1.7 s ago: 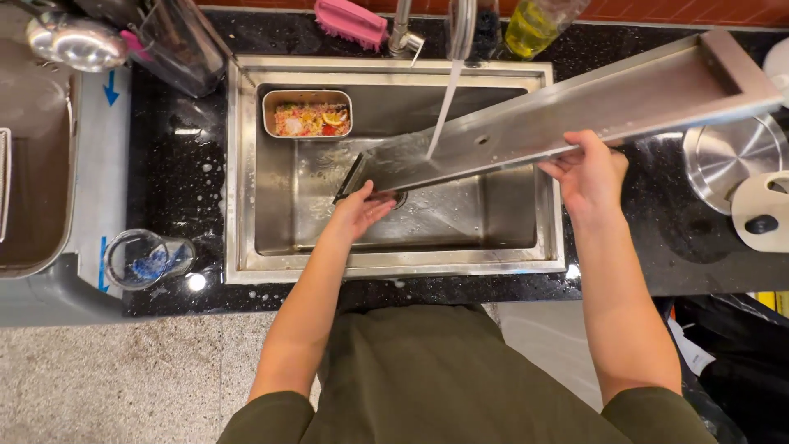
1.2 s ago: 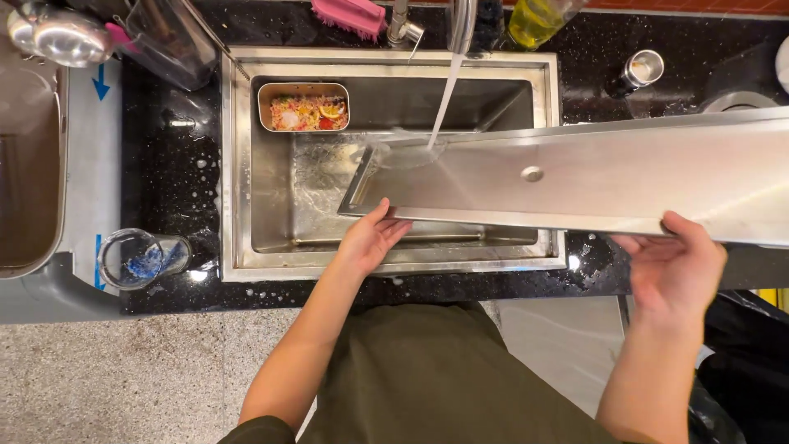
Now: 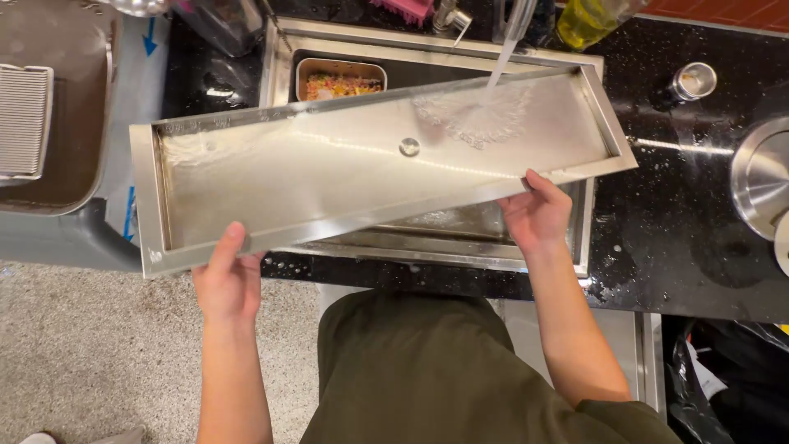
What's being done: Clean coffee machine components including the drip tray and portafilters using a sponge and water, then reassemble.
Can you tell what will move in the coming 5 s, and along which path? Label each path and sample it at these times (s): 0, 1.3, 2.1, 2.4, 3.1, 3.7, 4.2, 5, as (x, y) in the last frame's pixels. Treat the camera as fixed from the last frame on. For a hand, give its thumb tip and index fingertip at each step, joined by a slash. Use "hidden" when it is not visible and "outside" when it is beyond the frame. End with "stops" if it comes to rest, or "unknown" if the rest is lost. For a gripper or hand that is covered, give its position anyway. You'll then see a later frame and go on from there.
long stainless steel drip tray: (388, 158) (349, 172) (357, 178) (361, 171) (341, 113) (308, 100) (271, 99) (316, 91)
left hand: (237, 231)/(213, 206) (126, 200)/(97, 186) (352, 237)/(354, 206) (373, 200)/(366, 176) (424, 124)/(398, 104) (390, 109)/(360, 88) (318, 98)/(288, 73) (415, 118)/(398, 100)
right hand: (532, 173)/(524, 155) (484, 219)/(465, 206) (493, 217)/(475, 207) (515, 176)/(477, 175) (539, 128)/(517, 152) (504, 133)/(506, 113) (472, 120)/(486, 90) (484, 136)/(484, 121)

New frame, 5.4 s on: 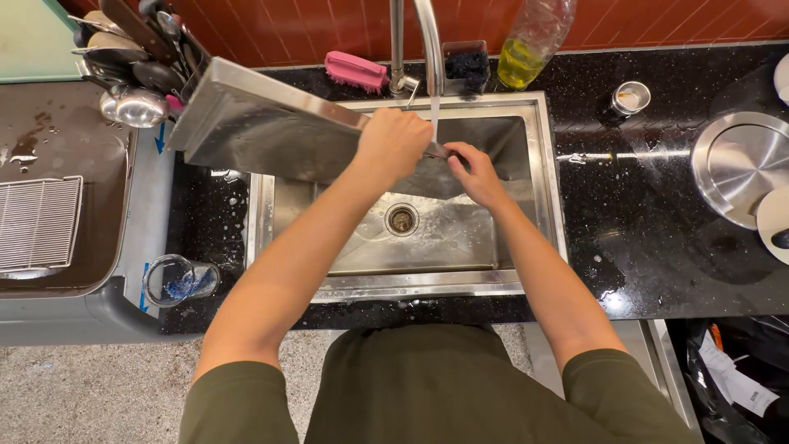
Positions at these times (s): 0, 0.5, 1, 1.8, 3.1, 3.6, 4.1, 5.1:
long stainless steel drip tray: (320, 138) (347, 126) (320, 133) (282, 172) (408, 284) (425, 317) (281, 290) (196, 299)
left hand: (412, 153)/(409, 147) (441, 143)/(438, 143) (388, 130)/(388, 129) (307, 183)/(293, 164) (403, 318)/(397, 297) (431, 371)/(410, 337) (309, 334)/(273, 309) (259, 351)/(225, 345)
right hand: (447, 159)/(445, 147) (451, 155)/(449, 157) (436, 158)/(437, 162) (415, 228)/(422, 214) (544, 365)/(564, 367) (563, 387)/(585, 365) (517, 282)/(481, 276) (385, 257)/(372, 262)

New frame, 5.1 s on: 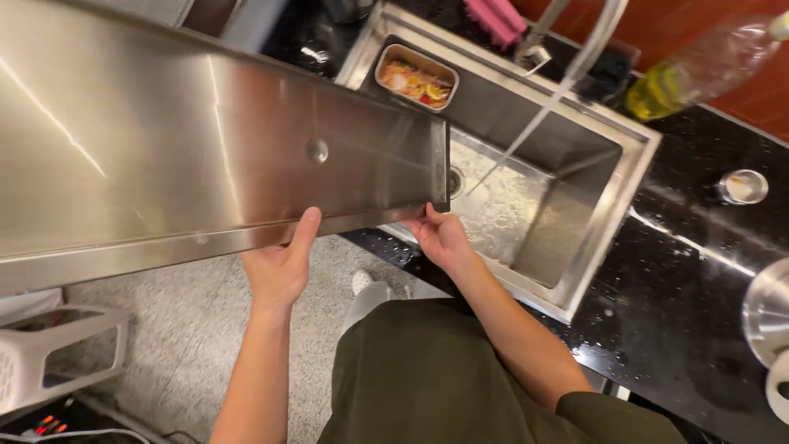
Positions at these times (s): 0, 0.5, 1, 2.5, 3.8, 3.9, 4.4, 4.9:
long stainless steel drip tray: (271, 150) (263, 142) (257, 132) (250, 161) (210, 288) (206, 292) (97, 333) (28, 332)
left hand: (313, 214)/(289, 195) (299, 211)/(284, 188) (300, 205)/(283, 181) (284, 204)/(274, 203) (200, 342)/(186, 324) (196, 342)/(200, 323) (60, 387)/(72, 371) outside
right hand: (430, 204)/(416, 202) (409, 186)/(400, 179) (421, 174)/(408, 170) (552, 54)/(545, 51) (390, 142)/(378, 149) (357, 153)/(353, 161) (174, 198)/(188, 201) (36, 181)/(56, 182)

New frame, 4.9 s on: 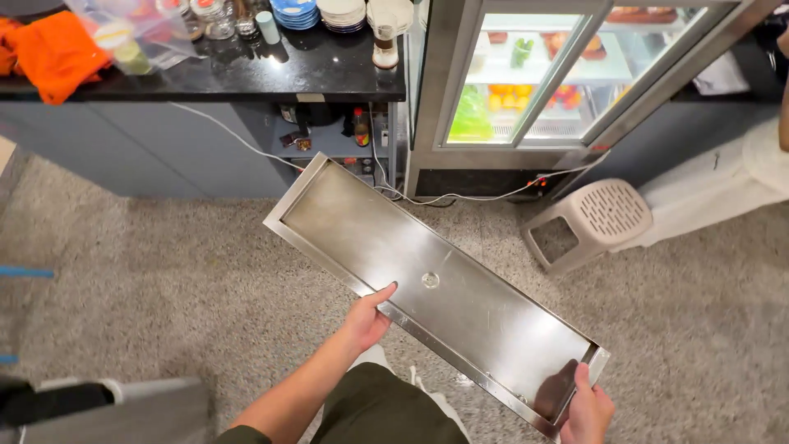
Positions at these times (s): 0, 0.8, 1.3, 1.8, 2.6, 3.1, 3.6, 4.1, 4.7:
long stainless steel drip tray: (430, 284) (491, 294) (609, 372) outside outside outside outside outside outside
left hand: (390, 286)/(396, 280) (456, 276)/(460, 276) (581, 341)/(585, 336) outside outside outside outside outside outside
right hand: (585, 368)/(574, 370) outside outside outside outside outside outside outside outside

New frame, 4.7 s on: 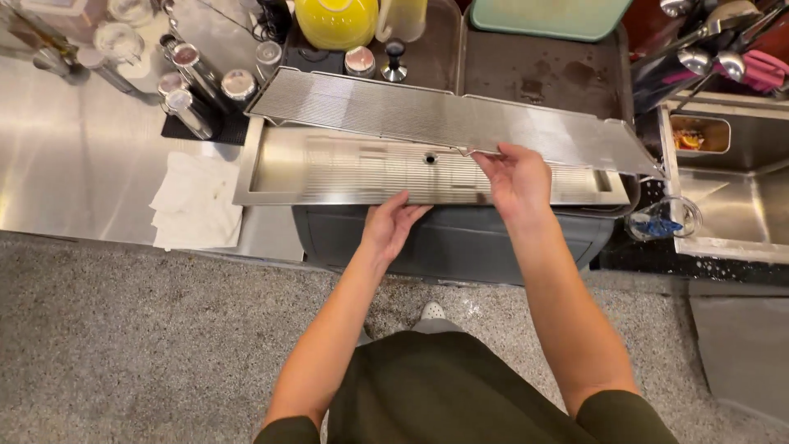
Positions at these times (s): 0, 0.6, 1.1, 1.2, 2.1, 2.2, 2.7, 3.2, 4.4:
long stainless steel drip tray: (429, 170) (425, 171) (421, 167) (416, 171) (389, 231) (377, 240) (278, 296) (278, 372) (377, 418)
long wire grate: (450, 120) (429, 154) (421, 163) (416, 167) (390, 228) (378, 237) (278, 291) (273, 371) (371, 418)
left hand: (402, 190)/(413, 186) (406, 197)/(415, 188) (392, 189)/(407, 189) (390, 188)/(404, 189) (333, 275)/(350, 267) (321, 291)/(335, 281) (239, 371)/(250, 354) outside outside
right hand: (505, 145)/(496, 139) (472, 173)/(465, 171) (474, 179)/(451, 192) (485, 187)/(461, 208) (478, 250)/(476, 240) (461, 254)/(452, 237) (361, 262)/(356, 252) (340, 297)/(332, 291) (427, 310)/(414, 310)

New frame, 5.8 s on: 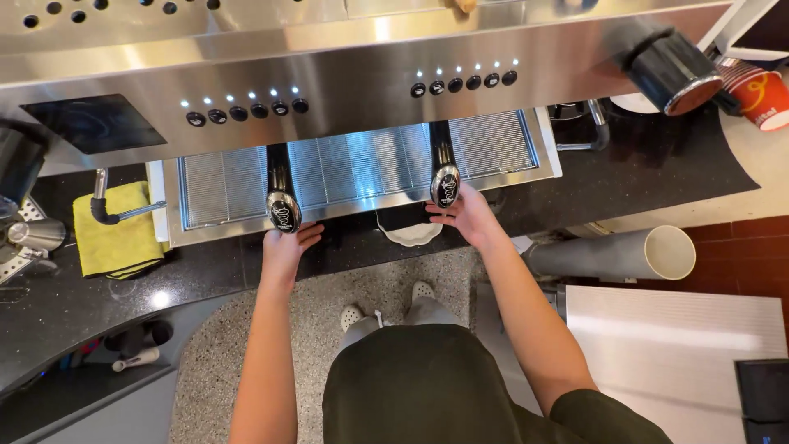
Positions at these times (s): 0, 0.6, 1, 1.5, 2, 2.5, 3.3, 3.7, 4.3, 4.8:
long stainless steel drip tray: (357, 173) (402, 143) (395, 83) stops
long wire grate: (357, 166) (401, 138) (395, 80) stops
black-handled portafilter: (280, 173) (280, 173) (280, 173) (280, 173) (280, 173) (280, 173) (319, 19) (289, 61) (253, 83) (261, 165)
black-handled portafilter: (441, 150) (441, 150) (441, 150) (441, 150) (439, 31) (441, 23) (407, 18) (377, 46) (338, 57) (333, 157)
left hand: (293, 213)/(306, 214) (336, 179)/(335, 175) (336, 149)/(339, 151) (338, 63)/(337, 62) (341, 47)/(340, 36) (334, 61)/(333, 56) (371, 123)/(361, 133) (320, 136)/(308, 141) (270, 158)/(257, 167) (276, 226)/(266, 235)
right hand: (455, 179)/(437, 188) (502, 174)/(488, 170) (534, 177)/(514, 188) (524, 133)/(491, 139) (537, 125)/(511, 132) (524, 123)/(497, 132) (466, 130)/(470, 144) (415, 125)/(417, 136) (352, 138)/(355, 150) (345, 229)/(352, 237)

